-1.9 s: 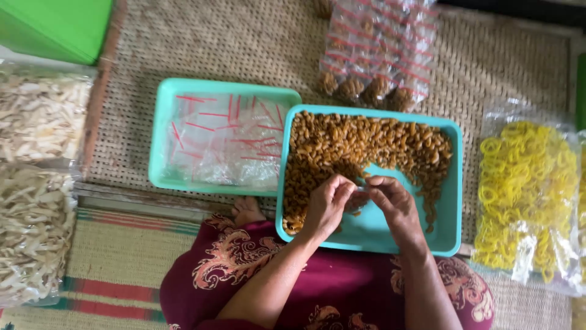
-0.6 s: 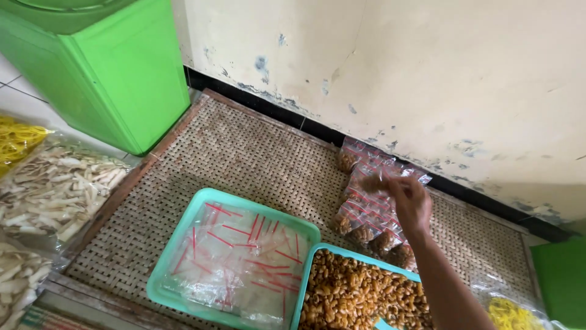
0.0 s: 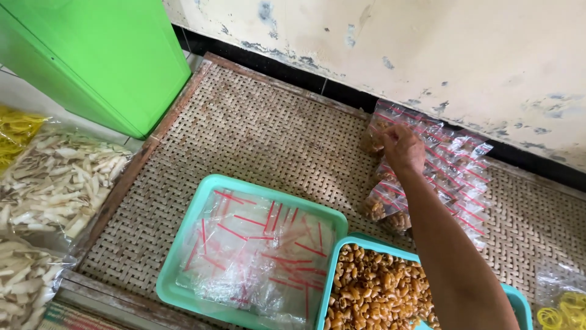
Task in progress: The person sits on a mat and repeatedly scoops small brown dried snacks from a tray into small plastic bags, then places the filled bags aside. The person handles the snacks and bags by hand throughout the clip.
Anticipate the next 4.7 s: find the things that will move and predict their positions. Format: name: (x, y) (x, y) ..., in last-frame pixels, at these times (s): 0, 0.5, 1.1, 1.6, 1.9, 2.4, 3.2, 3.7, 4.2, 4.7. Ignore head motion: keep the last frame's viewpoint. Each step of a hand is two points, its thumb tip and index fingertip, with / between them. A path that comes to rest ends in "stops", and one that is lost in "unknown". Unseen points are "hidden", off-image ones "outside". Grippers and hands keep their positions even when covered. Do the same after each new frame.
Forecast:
small clear zip bag: hidden hidden hidden hidden hidden (250, 257) outside outside outside outside
right hand: (383, 139)/(384, 137) (408, 207)/(405, 195) outside outside outside outside outside outside outside outside

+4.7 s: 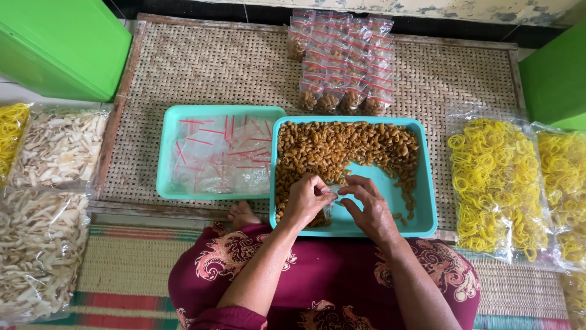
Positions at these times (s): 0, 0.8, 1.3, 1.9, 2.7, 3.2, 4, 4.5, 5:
small clear zip bag: (333, 195) (338, 190) (343, 193) (346, 191) (318, 169) (329, 181) (336, 186) stops
left hand: (333, 196)/(326, 192) (328, 186)/(338, 160) (337, 197)/(339, 194) (343, 207)/(342, 205) (306, 170)/(313, 166) (318, 180)/(324, 180) (322, 191)/(323, 198) (327, 183)/(332, 191) (325, 182)/(328, 190)
right hand: (343, 201)/(340, 194) (353, 192)/(353, 188) (345, 196)/(343, 192) (348, 193)/(343, 192) (336, 197)/(345, 162) (337, 207)/(335, 197) (358, 200)/(360, 193) (346, 187)/(344, 181) (335, 225)/(342, 197)

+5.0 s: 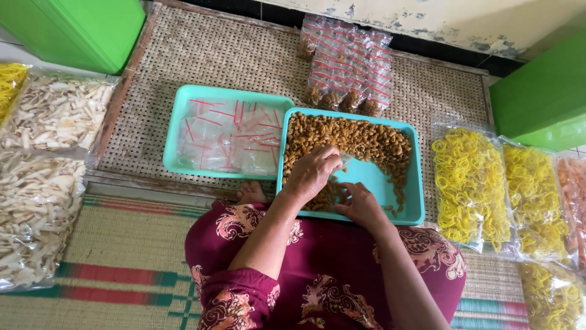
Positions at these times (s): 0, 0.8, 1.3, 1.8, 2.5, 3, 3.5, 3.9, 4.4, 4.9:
left hand: (333, 162)/(336, 170) (333, 174)/(337, 179) (338, 174)/(340, 176) (338, 174)/(338, 174) (337, 176)/(339, 178) (335, 170)/(336, 177) (333, 171)/(332, 179) (332, 171)/(333, 178) (331, 172)/(334, 178) (327, 167)/(332, 175)
right hand: (334, 209)/(341, 184) (357, 176)/(356, 170) (353, 188)/(356, 177) (314, 205)/(323, 197) (353, 169)/(352, 163) (343, 205)/(349, 191) (310, 205)/(321, 200) (324, 207)/(327, 202) (350, 181)/(347, 175) (338, 193)/(342, 178)

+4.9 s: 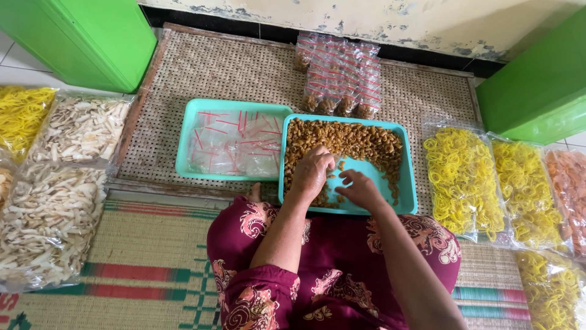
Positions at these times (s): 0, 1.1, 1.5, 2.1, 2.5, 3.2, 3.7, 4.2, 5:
left hand: (324, 165)/(329, 172) (326, 168)/(330, 175) (320, 169)/(322, 175) (323, 163)/(326, 167) (330, 157)/(330, 163) (330, 160)/(337, 163) (331, 158)/(332, 163) stops
right hand: (336, 190)/(340, 176) (342, 163)/(340, 156) (343, 174)/(344, 162) (319, 202)/(319, 191) (321, 202)/(321, 193) (338, 152)/(337, 145) (324, 199)/(330, 179) (333, 194)/(331, 189) (330, 203)/(335, 189)

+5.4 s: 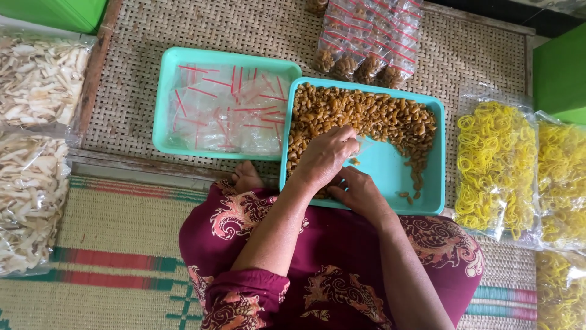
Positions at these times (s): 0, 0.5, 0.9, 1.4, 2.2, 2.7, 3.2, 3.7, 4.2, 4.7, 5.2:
right hand: (327, 188)/(333, 182) (365, 153)/(367, 140) (366, 154)/(367, 152) (374, 154)/(377, 141) (335, 193)/(334, 187) (364, 157)/(366, 144) (328, 194)/(334, 183) (355, 180)/(352, 175) (373, 144)/(371, 140) (328, 194)/(337, 171) (335, 191)/(335, 183)

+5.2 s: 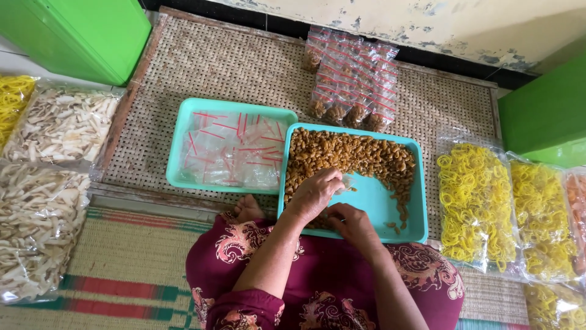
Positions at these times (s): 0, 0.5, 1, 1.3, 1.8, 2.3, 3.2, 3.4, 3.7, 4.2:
right hand: (327, 220)/(327, 213) (347, 185)/(347, 176) (328, 227)/(335, 210) (313, 221)/(321, 212) (348, 205)/(347, 199) (357, 190)/(357, 183) (317, 217)/(322, 211) (341, 207)/(340, 201) (349, 183)/(348, 175) (327, 223)/(334, 205)

